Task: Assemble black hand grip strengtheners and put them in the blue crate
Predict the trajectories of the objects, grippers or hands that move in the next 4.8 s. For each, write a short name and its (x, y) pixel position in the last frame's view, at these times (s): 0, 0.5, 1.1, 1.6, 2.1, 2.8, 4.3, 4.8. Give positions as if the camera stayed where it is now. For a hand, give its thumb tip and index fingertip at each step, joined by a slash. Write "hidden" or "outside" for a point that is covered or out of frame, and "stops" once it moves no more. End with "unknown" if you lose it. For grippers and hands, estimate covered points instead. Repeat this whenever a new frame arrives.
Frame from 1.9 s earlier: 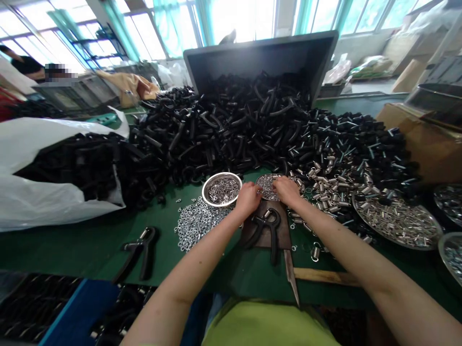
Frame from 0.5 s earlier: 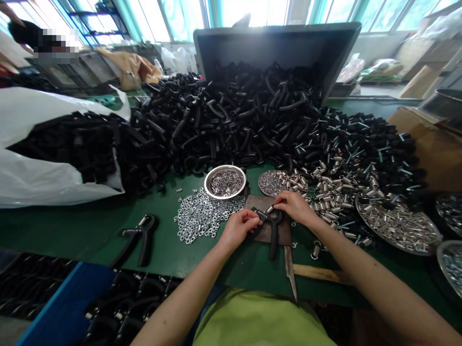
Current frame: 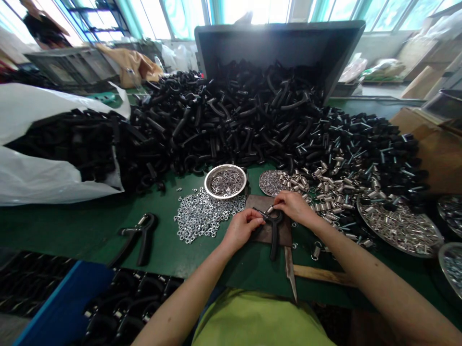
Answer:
assembled black hand grip strengthener: (269, 224) (271, 225) (273, 225) (274, 225) (274, 225) (273, 228) (145, 228) (135, 232)
wooden-handled hammer: (321, 274) (321, 274) (338, 250) (317, 208) (317, 225) (307, 237) (299, 268) (301, 267)
left hand: (263, 220)/(263, 220) (271, 220)/(270, 219) (273, 219)/(271, 217) (274, 219)/(272, 217) (271, 223)/(265, 211) (263, 231)/(261, 228) (146, 212)/(141, 215) (297, 168)/(296, 166)
right hand: (276, 206)/(275, 207) (288, 219)/(284, 212) (333, 253)/(320, 239) (317, 216)/(307, 199) (321, 231)/(309, 212) (307, 237)/(296, 219) (303, 274)/(295, 261) (317, 225)/(310, 222)

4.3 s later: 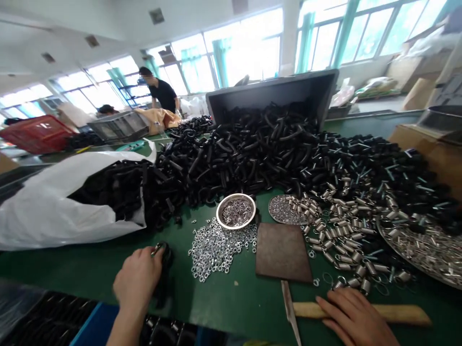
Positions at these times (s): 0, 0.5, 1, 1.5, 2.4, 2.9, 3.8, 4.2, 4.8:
assembled black hand grip strengthener: (162, 264) (153, 269) stops
black slotted gripper handle: hidden (300, 188) (289, 187) (245, 249) (259, 266) (272, 280) (271, 282) (277, 283) (275, 277)
steel coil spring: hidden hidden hidden (302, 245) (280, 265) (289, 253) (274, 244) (280, 245) (289, 250)
left hand: (165, 248)/(160, 251) (304, 192)/(303, 190) (288, 191)/(290, 184) (241, 249)/(250, 245) (279, 269)/(277, 262) (286, 268)/(281, 265) (278, 258)/(280, 269) (280, 255)/(290, 269) unknown
right hand: (330, 320)/(318, 301) (335, 255)/(327, 252) (313, 230)/(307, 231) (303, 248)/(301, 245) (280, 264)/(282, 263) (283, 258)/(282, 250) (331, 281)/(331, 283) (314, 264)/(312, 268) (287, 257)/(282, 263)

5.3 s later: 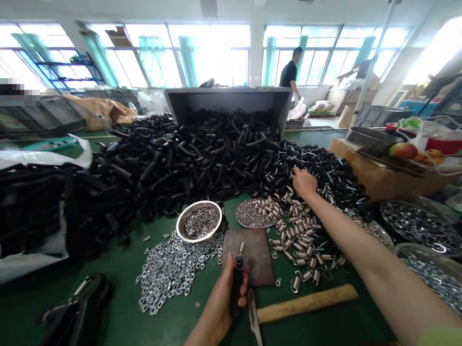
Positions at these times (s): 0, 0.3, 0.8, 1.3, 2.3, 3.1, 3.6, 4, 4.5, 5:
black slotted gripper handle: (238, 284) (233, 278) (229, 282) (235, 287) (223, 284) (226, 272) (232, 268) (233, 268) stops
steel coil spring: (242, 248) (228, 243) (224, 248) (227, 249) (217, 249) (227, 244) (241, 256) (242, 256) stops
black-knobbed adjustment screw: hidden hidden (294, 184) (237, 269) (235, 269) (236, 264) (237, 275) (238, 274) stops
left hand: (232, 253)/(248, 268) (230, 249)/(236, 262) (225, 253)/(231, 265) (229, 260)/(234, 264) (224, 263)/(226, 270) unknown
right hand: (294, 175)/(294, 172) (300, 178)/(296, 175) (294, 188)/(294, 181) (247, 273)/(238, 268) (237, 275)/(234, 262) (236, 258)/(235, 262) (212, 227)/(211, 229) (205, 221)/(203, 223) (207, 220)/(204, 219) (221, 233)/(216, 236)

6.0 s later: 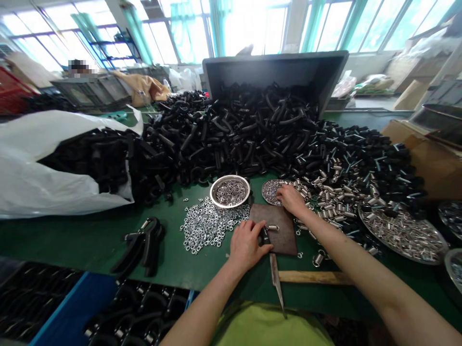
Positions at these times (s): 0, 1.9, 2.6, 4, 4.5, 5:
black slotted gripper handle: (263, 236) (267, 232) (266, 233) (262, 227) (273, 241) (265, 231)
steel coil spring: (273, 228) hidden (279, 224) (274, 216) (288, 227) hidden
black-knobbed adjustment screw: (266, 240) hidden (272, 238) (269, 232) (281, 250) hidden
left hand: (270, 247)/(265, 222) (280, 240)/(270, 220) (275, 244)/(267, 226) (271, 236)/(261, 221) (284, 254)/(268, 227) (277, 242)/(268, 221)
right hand: (279, 196)/(277, 197) (277, 224)/(278, 227) (306, 280)/(303, 272) (311, 287)/(304, 270) (286, 228)/(280, 217) (274, 222)/(269, 217)

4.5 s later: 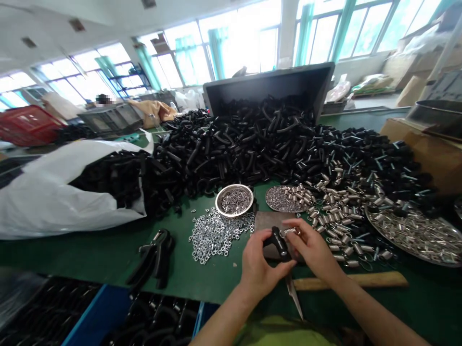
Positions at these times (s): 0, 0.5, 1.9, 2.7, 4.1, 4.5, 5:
black slotted gripper handle: (276, 246) (271, 237) (281, 253) (282, 266) (272, 245) stops
steel coil spring: (290, 232) hidden (275, 214) (270, 222) hidden hidden hidden
black-knobbed adjustment screw: (284, 255) hidden hidden (294, 242) hidden hidden hidden
black hooked gripper handle: hidden hidden (246, 244) (256, 254) (256, 237) stops
left hand: (289, 259)/(271, 233) (281, 247)/(272, 227) (238, 220)/(248, 228) (281, 250)/(264, 223) (245, 212)/(245, 210) (233, 202)/(234, 203) (233, 198)/(234, 197)
right hand: (288, 232)/(282, 222) (276, 227)/(272, 223) (278, 225)/(274, 228) (282, 246)/(276, 236) (256, 209)/(256, 211) (234, 204)/(235, 198) (236, 206)/(237, 200)

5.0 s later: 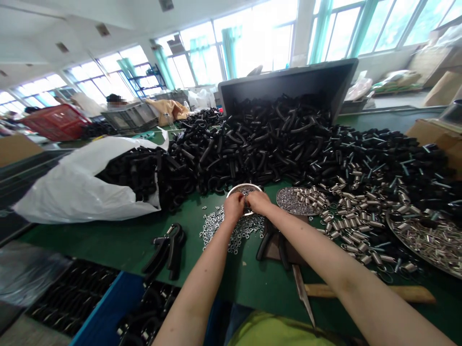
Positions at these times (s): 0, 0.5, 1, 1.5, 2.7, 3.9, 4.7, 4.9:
black hooked gripper handle: (266, 239) (266, 239) (266, 239) (270, 228) stops
left hand: (244, 197)/(245, 197) (243, 197)/(244, 195) (261, 211)/(259, 215) (278, 225)/(274, 228) (275, 240)/(280, 226) (273, 240)/(279, 226) (268, 241)/(278, 225) (268, 242)/(278, 225)
right hand: (247, 206)/(247, 200) (246, 206)/(246, 200) (270, 201)/(266, 199) (279, 212)/(280, 216) (328, 291)/(326, 289) (328, 297)/(324, 288) stops

